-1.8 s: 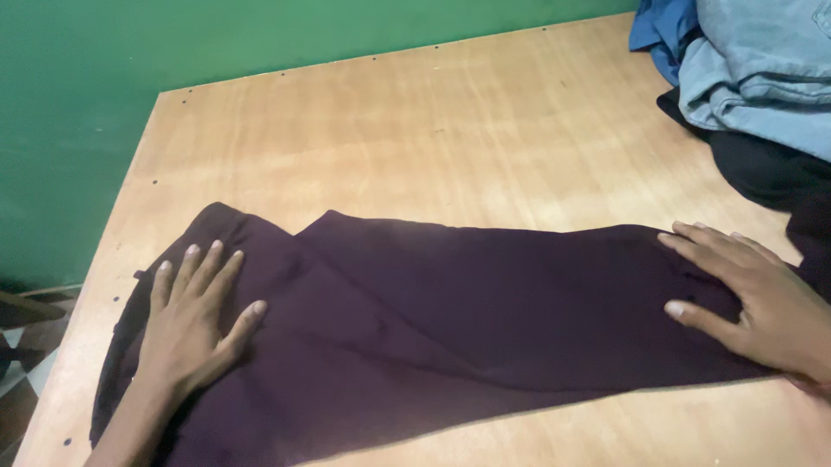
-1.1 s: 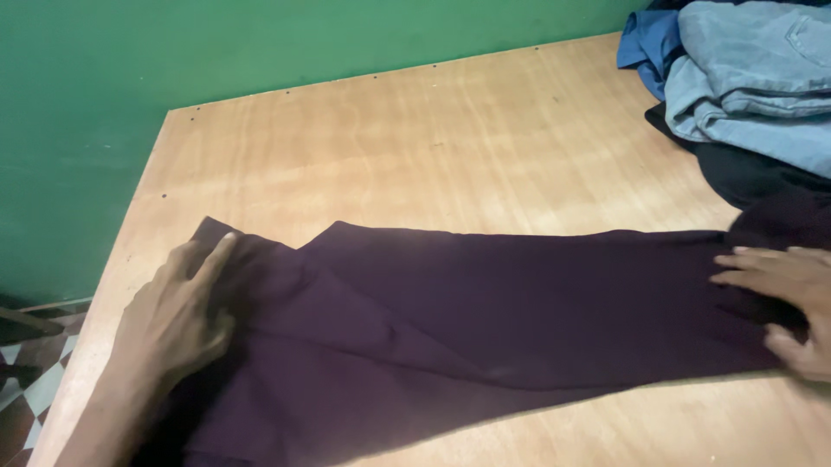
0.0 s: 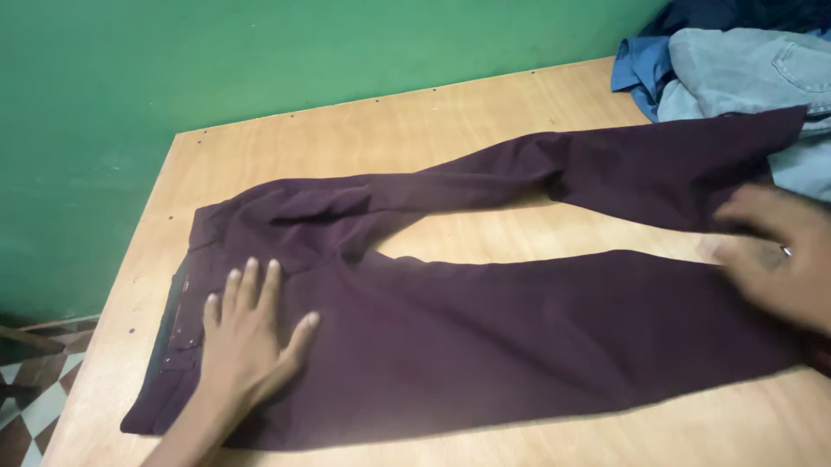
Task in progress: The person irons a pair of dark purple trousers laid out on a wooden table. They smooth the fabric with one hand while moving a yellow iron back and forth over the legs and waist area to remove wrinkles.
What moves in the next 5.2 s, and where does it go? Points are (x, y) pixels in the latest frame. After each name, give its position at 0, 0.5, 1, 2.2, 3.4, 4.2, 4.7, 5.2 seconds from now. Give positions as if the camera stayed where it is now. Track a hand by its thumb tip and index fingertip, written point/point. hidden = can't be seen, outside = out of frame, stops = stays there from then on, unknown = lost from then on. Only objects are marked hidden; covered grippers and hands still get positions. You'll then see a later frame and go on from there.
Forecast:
dark purple trousers: (415, 318) (421, 308) (421, 313) (398, 327) (393, 326) (398, 297) (393, 299) (387, 304)
left hand: (312, 317)/(264, 261) (275, 359)/(224, 300) (208, 371)/(194, 311) (318, 389)/(290, 321) (299, 249)/(288, 208) (251, 194)/(242, 196) (237, 211)/(232, 218) (303, 206)/(298, 191)
right hand: (710, 250)/(730, 219) (707, 311)/(729, 255) (725, 303)/(753, 250) (761, 311)/(797, 254) (673, 213)/(672, 202) (637, 194)/(662, 155) (616, 211)/(650, 160) (614, 172)/(631, 127)

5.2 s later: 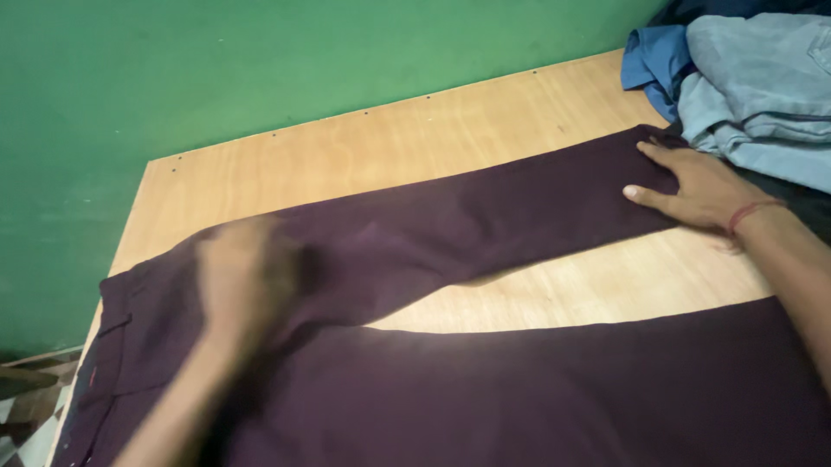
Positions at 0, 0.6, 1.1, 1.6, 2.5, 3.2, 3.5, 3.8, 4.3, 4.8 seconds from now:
dark purple trousers: (383, 357) (395, 370) (408, 367) (425, 359) (438, 367) (425, 370) (416, 379) (417, 375) (424, 374) (422, 384)
left hand: (284, 253)/(277, 237) (368, 360)/(373, 342) (334, 323)/(286, 255) (272, 297)/(225, 248) (202, 355)/(147, 317) (207, 375)/(149, 324) (215, 390)/(167, 321) (219, 362)/(173, 300) (260, 319)/(215, 261) (245, 310)/(199, 252)
right hand: (627, 196)/(644, 144) (653, 172)/(665, 154) (672, 184)/(696, 131) (651, 216)/(661, 149) (640, 347)/(642, 256) (757, 159)/(762, 158) (763, 123)/(775, 132) (749, 143)/(774, 133) (633, 231)/(661, 173) (664, 221)/(671, 184)

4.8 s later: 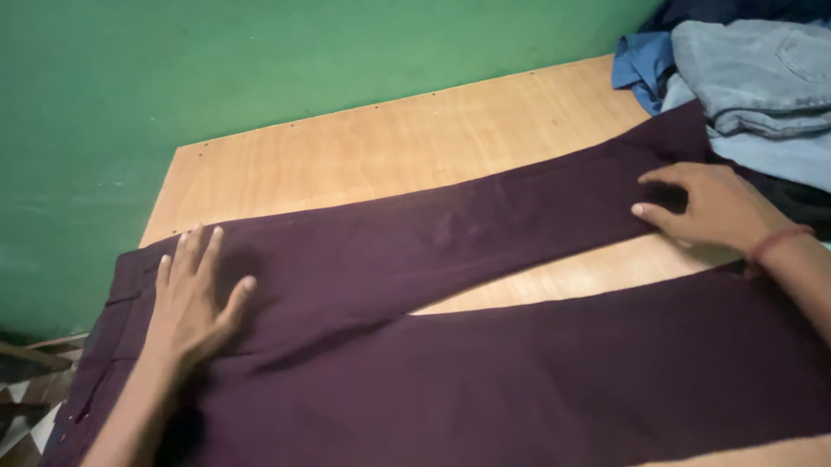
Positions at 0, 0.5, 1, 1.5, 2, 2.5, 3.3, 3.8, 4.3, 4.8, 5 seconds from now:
dark purple trousers: (409, 348) (421, 339) (412, 347) (432, 341) (430, 371) stops
yellow clothes iron: hidden outside outside outside outside outside (723, 384) (624, 414) (653, 383) (623, 381) (617, 384)
left hand: (252, 281)/(212, 226) (262, 405)/(204, 336) (261, 423)/(194, 365) (292, 418)/(220, 358) (378, 449)/(384, 359) (383, 442)/(377, 343) (367, 456)/(350, 339) (390, 442)/(358, 337) (378, 446)/(341, 329) outside/(373, 348) outside/(359, 341)
right hand: (639, 213)/(648, 180) (671, 359)/(702, 280) (743, 339)/(746, 268) (774, 292)/(793, 226) (792, 275)/(808, 203) (739, 334)/(721, 262) (652, 325)/(685, 335) (534, 397)/(582, 361) (576, 360)/(620, 320) (538, 332)/(589, 319) (539, 356)/(582, 325)

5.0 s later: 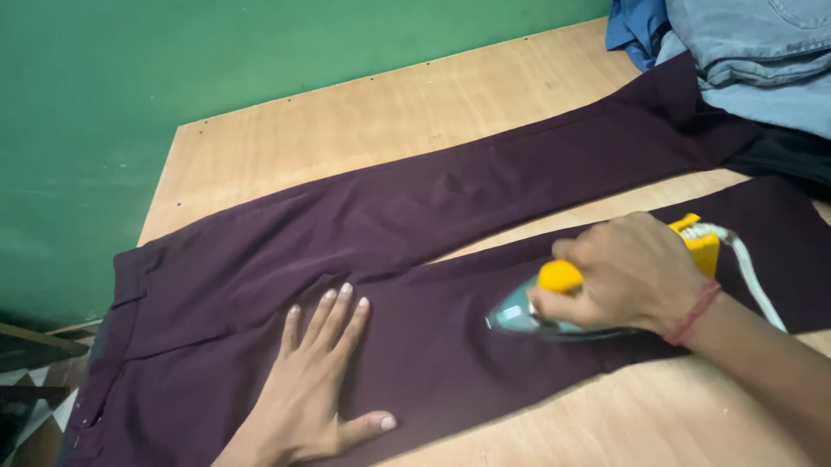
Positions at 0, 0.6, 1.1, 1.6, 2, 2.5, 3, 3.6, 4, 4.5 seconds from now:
yellow clothes iron: (600, 292) (612, 298) (733, 284) (689, 295) (651, 260) (775, 270) (602, 297) (585, 312) (646, 299) (715, 284)
left hand: (396, 422)/(355, 301) (377, 422)/(342, 296) (360, 401)/(339, 292) (493, 445)/(509, 350) (479, 466)/(498, 393) (470, 386)/(442, 287) (466, 402)/(415, 289) (457, 402)/(398, 287) (450, 404)/(396, 285) (444, 409)/(389, 289)
right hand: (531, 302)/(572, 271) (543, 314)/(579, 272) (660, 288)/(708, 262) (598, 318)/(644, 267) (574, 272)/(618, 229) (693, 272)/(750, 251) (539, 263)/(559, 235) (536, 272)/(535, 237) (605, 250)/(609, 222) (669, 231)/(678, 204)

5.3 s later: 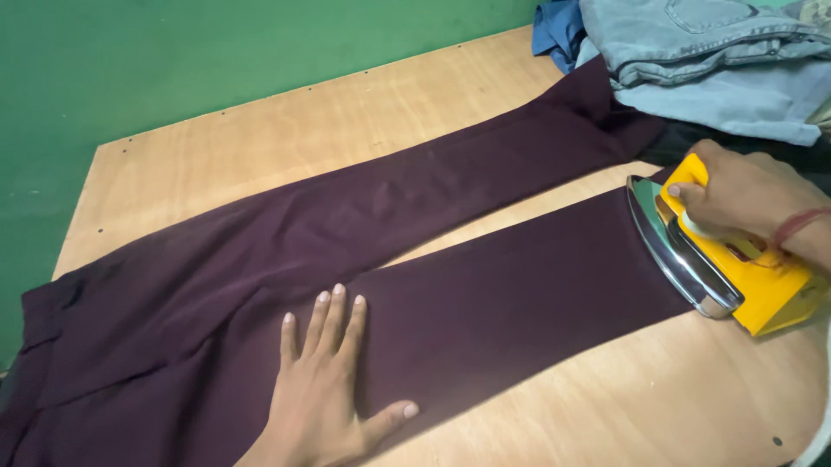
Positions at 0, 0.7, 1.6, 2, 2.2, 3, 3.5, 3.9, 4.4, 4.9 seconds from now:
yellow clothes iron: (721, 246) (693, 253) (494, 339) (535, 321) (556, 320) (667, 287) (729, 258) (730, 254) (588, 297) (563, 306)
left hand: (413, 406)/(351, 295) (413, 403)/(357, 294) (417, 411)/(352, 295) (411, 411)/(348, 296) (410, 411)/(347, 297) (407, 413)/(346, 298) (408, 416)/(346, 297) (410, 409)/(352, 295) (411, 405)/(351, 292) (415, 373)/(361, 279)
right hand: (682, 188)/(702, 164) (633, 193)/(651, 163) (435, 292)/(431, 263) (488, 263)/(478, 236) (511, 261)/(498, 233) (632, 219)/(619, 203) (688, 199)/(692, 178) (693, 195)/(697, 171) (542, 230)/(545, 208) (589, 196)/(599, 178)

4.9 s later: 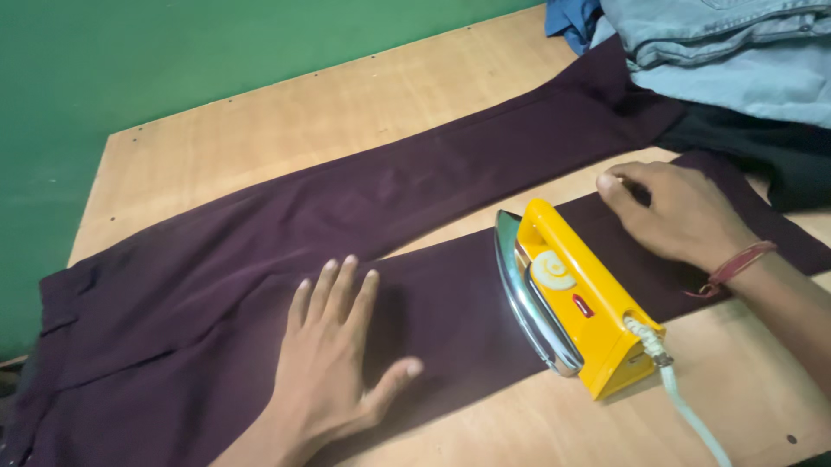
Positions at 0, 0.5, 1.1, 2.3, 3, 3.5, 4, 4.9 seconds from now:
yellow clothes iron: (571, 296) (578, 306) (487, 355) (348, 396) (274, 435) (182, 463) (176, 460) (176, 460)
left hand: (420, 362)/(365, 268) (645, 296)/(610, 277) (523, 348)/(490, 334) (355, 386)/(332, 376) (274, 395)/(251, 425) (164, 417)/(149, 455) outside outside
right hand: (600, 182)/(611, 164) (594, 246)/(614, 170) (587, 236)/(614, 172) (586, 240)/(614, 179) (587, 229)/(618, 182) (591, 233)/(598, 233) (484, 252)/(504, 175) (323, 339)/(322, 236)

